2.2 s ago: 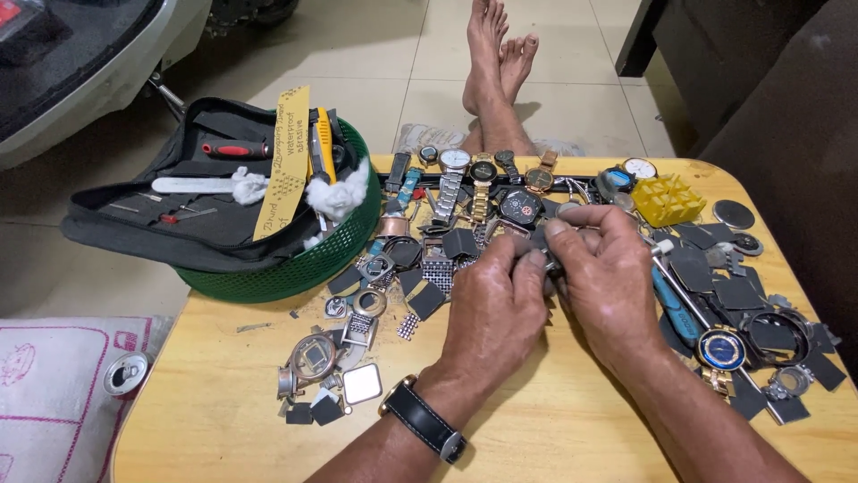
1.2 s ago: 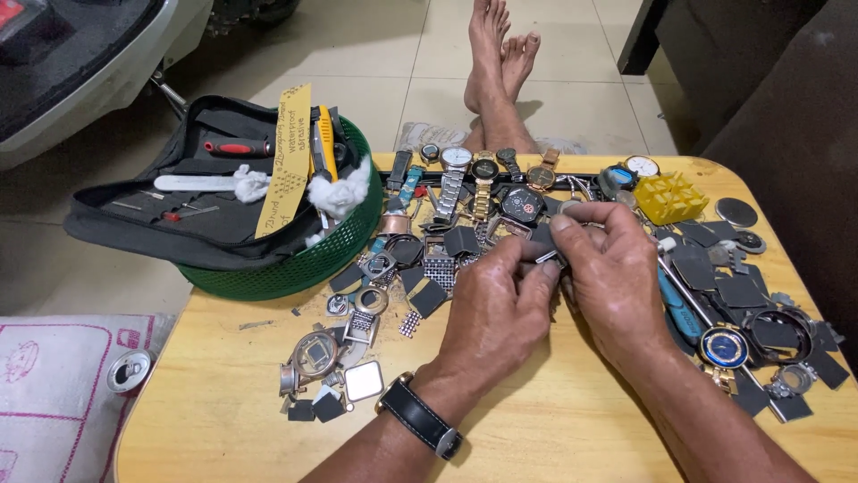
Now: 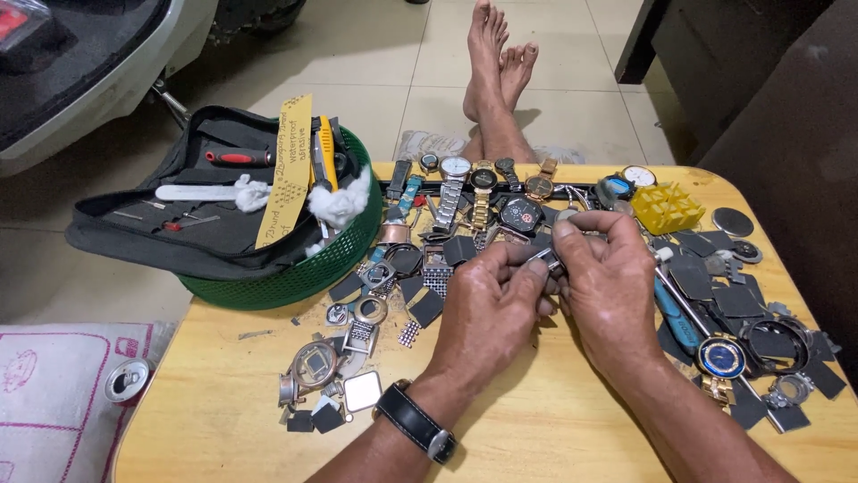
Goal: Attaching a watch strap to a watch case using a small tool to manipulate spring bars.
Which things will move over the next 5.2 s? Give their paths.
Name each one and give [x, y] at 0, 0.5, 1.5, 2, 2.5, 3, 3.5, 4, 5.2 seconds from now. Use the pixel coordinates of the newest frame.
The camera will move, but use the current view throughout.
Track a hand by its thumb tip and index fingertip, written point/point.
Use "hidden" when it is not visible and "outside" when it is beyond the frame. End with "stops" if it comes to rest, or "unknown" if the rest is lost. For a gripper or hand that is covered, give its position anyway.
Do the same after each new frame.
small silver watch part: [544, 258] [547, 264] [547, 267] [548, 269] [549, 270] [549, 264] [541, 263] [544, 260] [562, 263]
right hand: [573, 232]/[580, 224] [566, 227]/[568, 225] [543, 237]/[550, 229] [554, 231]/[558, 230] [551, 230]/[562, 220] [557, 231]/[565, 220] [544, 234]/[547, 228] [551, 234]/[551, 221] [563, 220]/[565, 215]

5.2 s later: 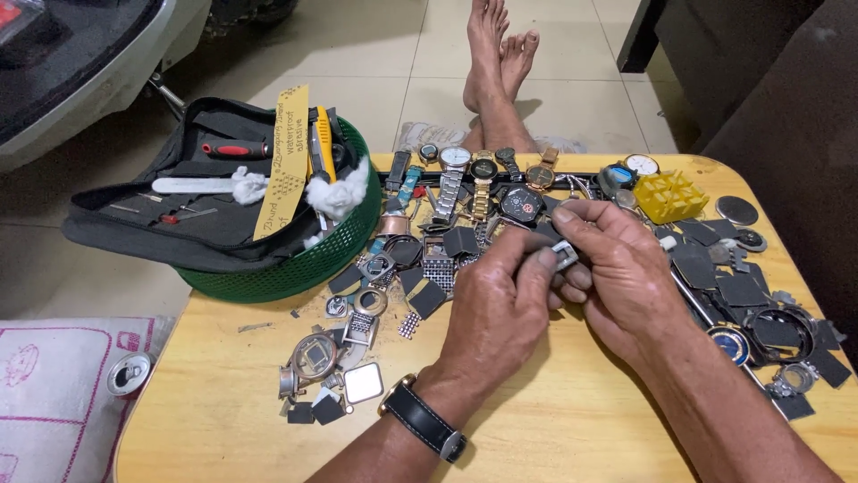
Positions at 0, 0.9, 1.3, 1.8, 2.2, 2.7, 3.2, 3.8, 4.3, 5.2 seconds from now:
small silver watch part: [563, 255] [544, 252] [536, 251] [532, 248] [543, 259] [543, 260] [543, 261] [517, 234] [518, 241] hidden
folded dark sandpaper piece: [548, 231] [532, 255] [543, 246] [540, 245] [541, 242] [532, 249] [541, 244] [527, 250] [529, 259] [536, 247]
left hand: [544, 252]/[557, 249] [511, 244]/[530, 236] [519, 248]/[535, 237] [517, 246]/[532, 238] [522, 247]/[537, 241] [512, 243]/[537, 239] [523, 246]/[538, 241] [500, 241]/[507, 233] [508, 244]/[526, 245] [514, 243]/[533, 248]
right hand: [564, 211]/[566, 206] [527, 231]/[546, 211] [542, 221]/[554, 211] [540, 226]/[549, 217] [541, 219]/[554, 217] [539, 228]/[546, 223] [547, 217]/[555, 218] [535, 228]/[547, 215] [526, 237]/[522, 218] [539, 229]/[551, 217]

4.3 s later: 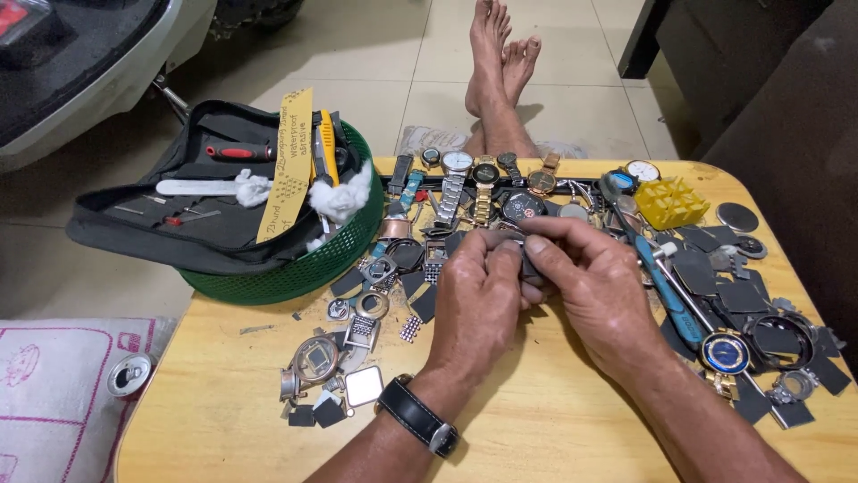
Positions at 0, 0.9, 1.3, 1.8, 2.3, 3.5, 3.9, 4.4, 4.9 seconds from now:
small silver watch part: [519, 244] hidden hidden [527, 254] [537, 261] [524, 250] [542, 264] stops
folded dark sandpaper piece: [530, 262] [537, 250] [530, 268] [544, 238] [543, 239] [534, 261] [542, 245] stops
right hand: [527, 240]/[523, 221] [541, 232]/[552, 220] [539, 242]/[542, 232] [541, 240]/[556, 217] [548, 235]/[563, 219] [538, 239]/[548, 223] [548, 230]/[558, 222] [552, 220]/[566, 214] [549, 229]/[563, 228]

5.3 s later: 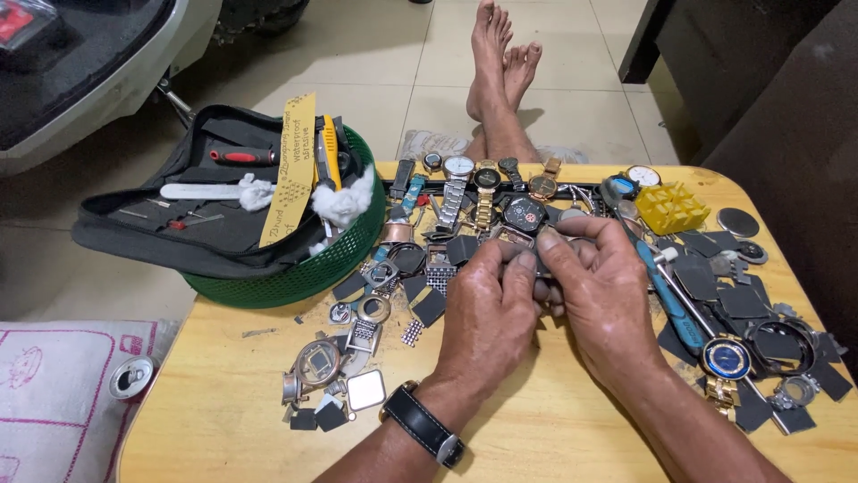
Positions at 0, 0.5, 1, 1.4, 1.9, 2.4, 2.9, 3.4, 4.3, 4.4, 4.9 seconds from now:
right hand: [542, 235]/[558, 226] [552, 238]/[566, 228] [553, 230]/[567, 224] [539, 239]/[554, 232] [543, 236]/[549, 227] [555, 234]/[571, 226] [559, 232]/[581, 231] [545, 242]/[553, 232] [557, 243]/[552, 229] [566, 242]/[562, 230] [554, 246]/[553, 232]

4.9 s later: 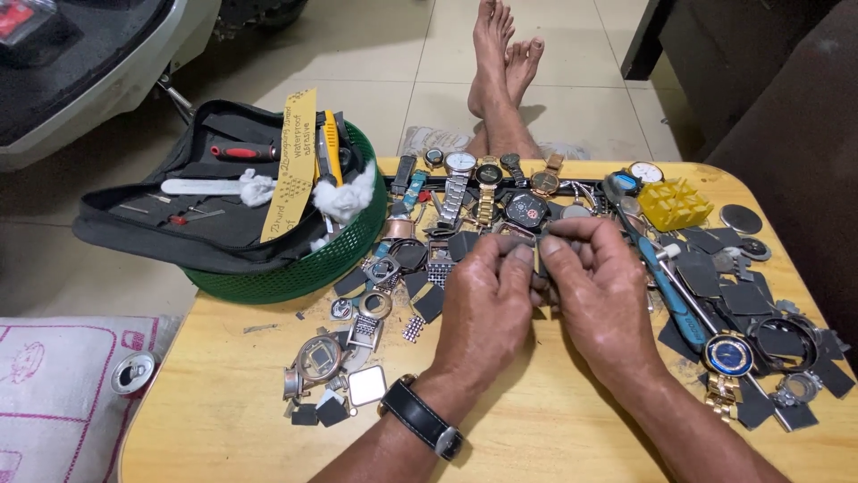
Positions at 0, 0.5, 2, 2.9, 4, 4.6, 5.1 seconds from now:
left hand: [521, 249]/[535, 249] [532, 257]/[542, 257] [515, 250]/[528, 249] [457, 252]/[460, 262] [520, 274]/[477, 206] [525, 321]/[488, 247] [513, 350]/[498, 282]
right hand: [556, 244]/[554, 230] [563, 245]/[562, 233] [544, 253]/[542, 236] [564, 264]/[568, 255] [539, 283]/[537, 268] stops

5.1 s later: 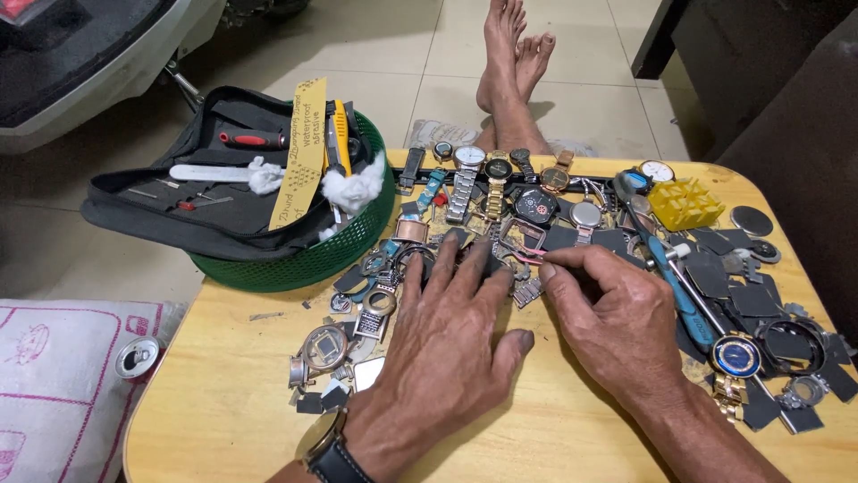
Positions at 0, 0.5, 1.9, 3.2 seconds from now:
left hand: [521, 345]/[508, 276] [506, 339]/[482, 269] [414, 240]/[406, 227] [436, 264]/[428, 262]
right hand: [551, 276]/[547, 262] [551, 277]/[551, 264] [562, 276]/[565, 267] [563, 264]/[573, 239]

